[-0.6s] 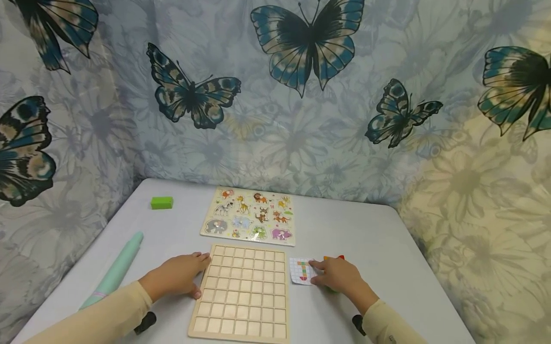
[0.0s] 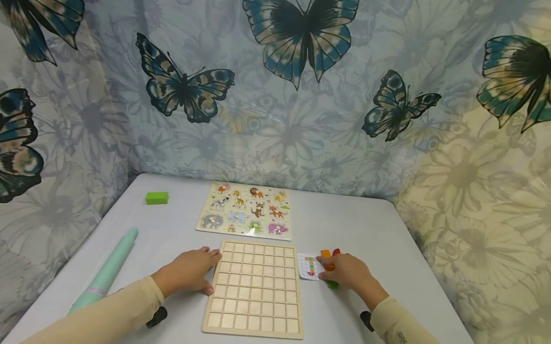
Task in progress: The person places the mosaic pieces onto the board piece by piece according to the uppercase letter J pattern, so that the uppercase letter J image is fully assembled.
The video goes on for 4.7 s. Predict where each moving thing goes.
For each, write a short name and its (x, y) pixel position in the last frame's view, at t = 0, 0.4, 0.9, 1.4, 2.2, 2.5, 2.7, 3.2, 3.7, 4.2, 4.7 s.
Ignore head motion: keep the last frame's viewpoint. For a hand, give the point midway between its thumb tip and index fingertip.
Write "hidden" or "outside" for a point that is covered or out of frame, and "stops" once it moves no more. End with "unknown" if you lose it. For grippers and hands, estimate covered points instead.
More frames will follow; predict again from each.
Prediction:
orange square tile: (325, 253) (325, 253) (325, 253) (329, 253) (267, 255) (255, 257) stops
right hand: (327, 270) (348, 254) (337, 255) (339, 256) (277, 259) (263, 260) (262, 260) (277, 256) (344, 266) (341, 265) (339, 264)

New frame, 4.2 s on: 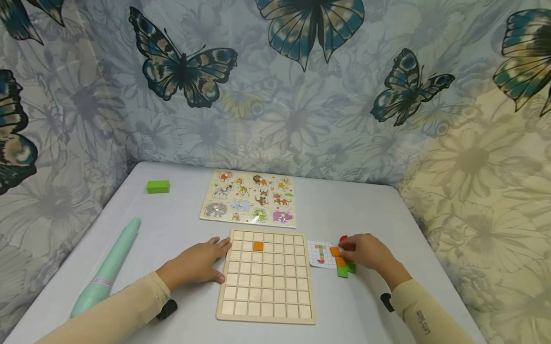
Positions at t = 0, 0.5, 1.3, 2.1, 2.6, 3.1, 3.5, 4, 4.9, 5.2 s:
orange square tile: (335, 251) (336, 251) (282, 246) stops
green square tile: (342, 272) (342, 272) (342, 272) (342, 272) (344, 273) (325, 261) (272, 247) (267, 246) stops
right hand: (348, 254) (346, 253) (292, 249) (316, 249) (354, 277) (335, 267) (283, 248) (275, 250) (320, 247) (356, 263)

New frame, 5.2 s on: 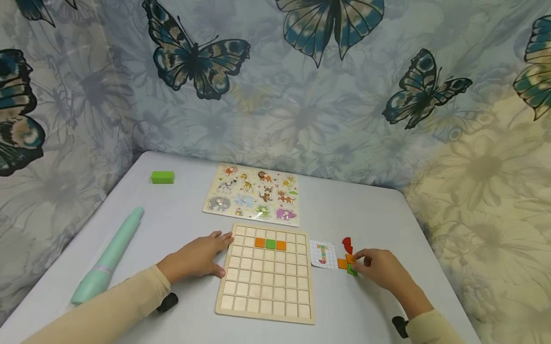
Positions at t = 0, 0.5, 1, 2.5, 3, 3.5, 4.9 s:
orange square tile: (350, 259) (350, 259) (352, 260) (270, 255) stops
green square tile: (352, 271) (352, 271) (352, 271) (352, 271) (353, 272) (354, 273) (269, 265)
right hand: (360, 266) (364, 270) (364, 265) (279, 259) (313, 259) (365, 279) (278, 270)

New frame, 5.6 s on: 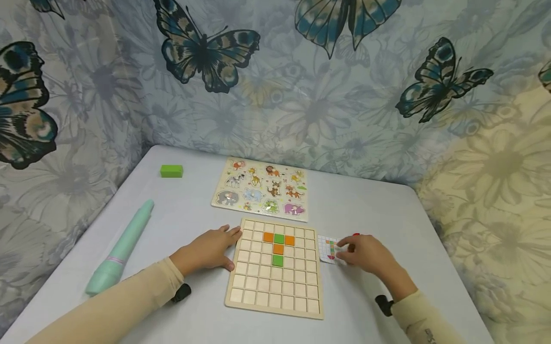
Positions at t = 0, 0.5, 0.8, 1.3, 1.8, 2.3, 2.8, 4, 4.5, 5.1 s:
orange square tile: (352, 260) (352, 259) (338, 257) (279, 272) stops
red quarter-circle tile: (358, 246) (358, 246) (358, 246) (358, 246) (358, 246) (358, 246) (362, 257) (297, 281) (278, 286) (275, 285)
right hand: (343, 254) (366, 265) (349, 264) (291, 278) (289, 276) unknown

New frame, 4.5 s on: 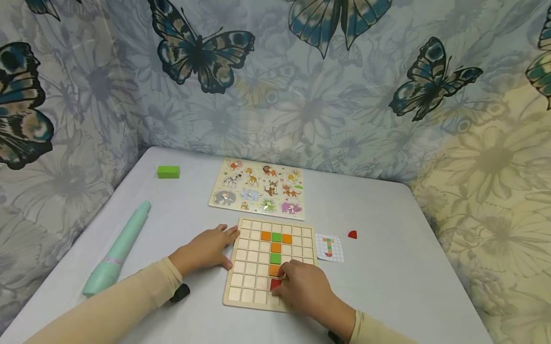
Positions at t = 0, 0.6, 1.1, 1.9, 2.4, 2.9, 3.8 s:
red quarter-circle tile: (353, 234) (353, 234) (347, 234) (337, 234) (264, 281) stops
right hand: (284, 289) (290, 279) (362, 235) (345, 241) (274, 284) stops

